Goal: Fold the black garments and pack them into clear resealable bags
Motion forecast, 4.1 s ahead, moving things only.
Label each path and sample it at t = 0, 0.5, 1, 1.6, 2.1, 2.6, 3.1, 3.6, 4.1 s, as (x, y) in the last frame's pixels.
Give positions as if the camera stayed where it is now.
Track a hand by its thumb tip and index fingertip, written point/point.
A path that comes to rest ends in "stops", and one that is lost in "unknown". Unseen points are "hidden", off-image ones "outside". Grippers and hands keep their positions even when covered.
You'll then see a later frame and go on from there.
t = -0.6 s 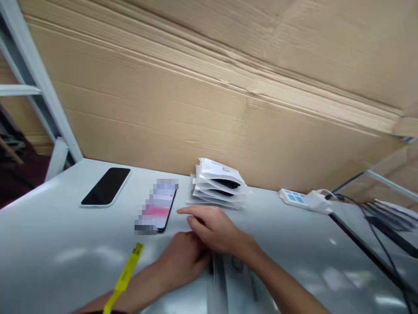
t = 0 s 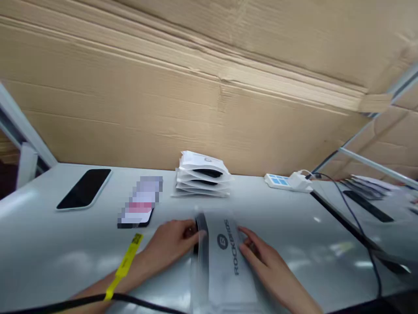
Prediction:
black garment: (204, 246) (209, 245) (214, 253) (217, 250) (192, 245) (218, 248) (219, 248) (215, 249) (220, 246)
clear resealable bag with logo: (225, 260) (222, 257) (231, 256) hidden hidden (300, 237) stops
left hand: (203, 230)/(193, 242) (225, 240)/(223, 222) (228, 245)/(225, 228) (219, 256)/(222, 236) (193, 233)/(190, 225) (216, 219)/(207, 230) (210, 228)/(199, 234) (184, 235)/(173, 239) (165, 229)/(152, 231)

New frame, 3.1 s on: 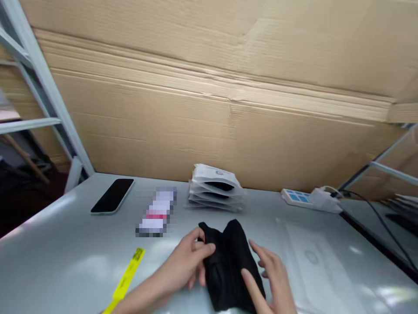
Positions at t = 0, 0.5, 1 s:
left hand: (220, 242)/(209, 248) (195, 247)/(184, 250) (177, 239)/(166, 241)
right hand: (248, 269)/(247, 244) (255, 266)/(254, 247) (295, 269)/(286, 247)

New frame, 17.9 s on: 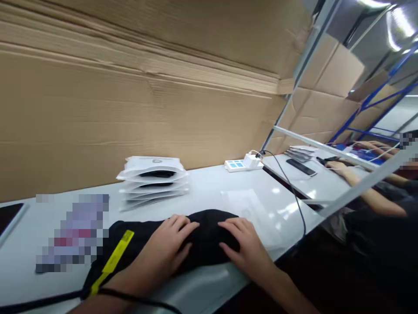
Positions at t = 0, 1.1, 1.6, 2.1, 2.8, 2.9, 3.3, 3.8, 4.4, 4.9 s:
black garment: (183, 240) (177, 237) (161, 235) (166, 235) (179, 236) (179, 237) (178, 237) stops
left hand: (187, 241)/(201, 229) (222, 267)/(224, 234) (190, 249)/(192, 248) (183, 253)/(195, 230) (162, 251)/(175, 234) (159, 255)/(173, 235) (162, 258)/(175, 236) (160, 259)/(174, 235) (163, 258)/(172, 234) unknown
right hand: (226, 241)/(218, 225) (229, 227)/(229, 208) (202, 228)/(198, 210) (213, 232)/(209, 225) (213, 222)/(218, 205) (211, 230)/(212, 214) (212, 220)/(209, 218) (196, 249)/(191, 247) (185, 226)/(188, 206) (184, 230)/(188, 209)

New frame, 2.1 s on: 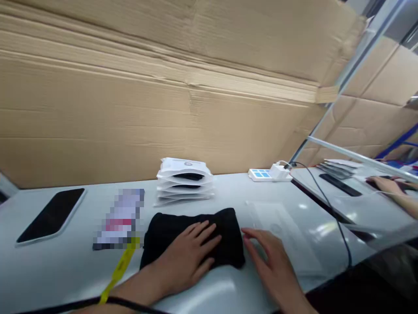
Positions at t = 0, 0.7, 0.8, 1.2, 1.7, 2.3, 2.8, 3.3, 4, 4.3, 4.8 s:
black garment: (196, 235) (208, 239) (208, 240) (208, 240) (204, 239) (201, 239) (204, 239) (207, 239) (212, 239) (201, 243) (199, 245)
left hand: (212, 258)/(224, 236) (194, 251)/(205, 236) (191, 254)/(203, 237) (192, 258)/(204, 239) (191, 258)/(204, 238) (192, 258)/(200, 236) unknown
right hand: (244, 241)/(238, 233) (241, 231)/(246, 214) (239, 240)/(241, 222) (243, 229)/(239, 226) (225, 256)/(220, 253) (214, 230)/(216, 211) (213, 234)/(215, 214) (226, 228)/(225, 209) (248, 217)/(245, 198) (222, 220)/(210, 208) (220, 231)/(218, 218)

